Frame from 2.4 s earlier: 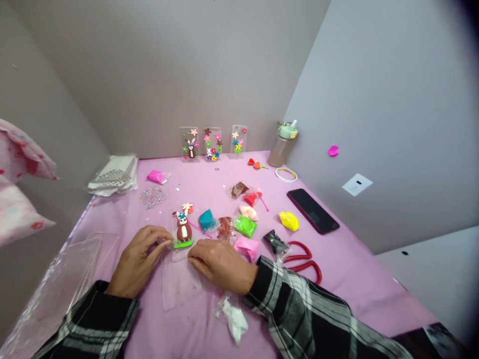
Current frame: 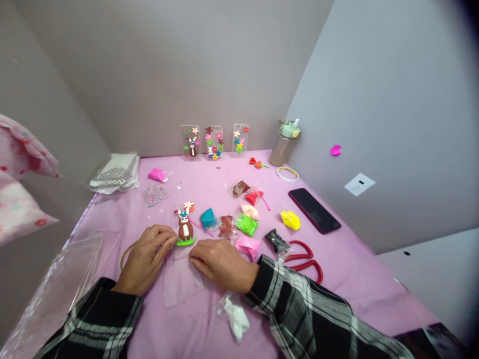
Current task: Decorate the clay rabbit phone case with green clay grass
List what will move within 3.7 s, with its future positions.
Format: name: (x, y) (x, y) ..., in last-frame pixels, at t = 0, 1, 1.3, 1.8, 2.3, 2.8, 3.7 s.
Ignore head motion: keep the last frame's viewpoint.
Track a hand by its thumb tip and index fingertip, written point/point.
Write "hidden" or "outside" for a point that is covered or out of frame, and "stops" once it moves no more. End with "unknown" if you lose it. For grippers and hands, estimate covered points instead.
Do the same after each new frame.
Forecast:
left hand: (175, 238)/(179, 241) (171, 238)/(174, 239) (173, 242)/(176, 241) (173, 243)/(173, 244) (172, 242)/(173, 244) (176, 244)/(170, 240) (176, 234)/(168, 228)
right hand: (191, 260)/(192, 263) (191, 260)/(193, 264) (191, 260)/(193, 264) (191, 260)/(192, 263) (190, 260)/(192, 265) (192, 258)/(193, 261) (201, 245)/(194, 233)

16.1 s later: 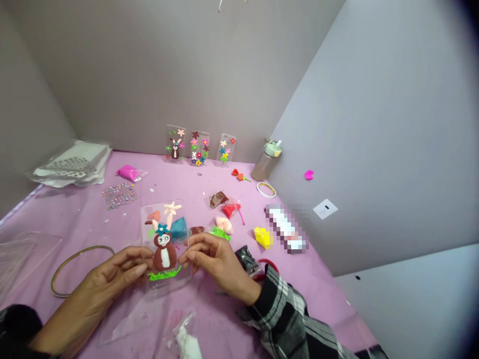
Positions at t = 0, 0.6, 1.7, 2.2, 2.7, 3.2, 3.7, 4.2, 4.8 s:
left hand: (151, 265)/(153, 259) (148, 260)/(151, 257) (152, 267)/(156, 263) (151, 266)/(153, 264) (154, 270)/(157, 266) (155, 271)/(157, 267) (151, 266)/(155, 266) (148, 265)/(152, 269) (146, 262)/(153, 261)
right hand: (184, 256)/(183, 248) (182, 257)/(180, 247) (181, 256)/(180, 247) (177, 262)/(175, 250) (172, 274)/(174, 248) (175, 268)/(174, 251) (179, 259)/(176, 251) (179, 260)/(177, 254) (183, 254)/(179, 251)

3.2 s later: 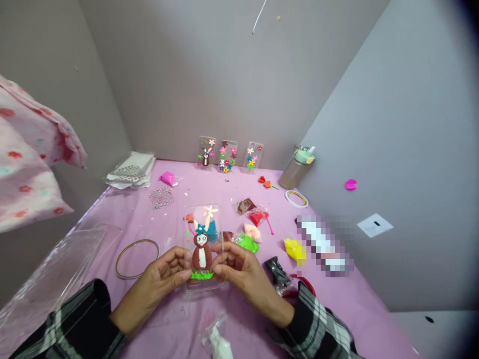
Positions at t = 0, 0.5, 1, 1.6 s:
left hand: (194, 268)/(194, 265) (192, 263)/(193, 264) (189, 262)/(191, 266) (188, 258)/(191, 258)
right hand: (212, 268)/(210, 252) (216, 260)/(212, 253) (217, 261)/(213, 255) (220, 256)/(214, 253)

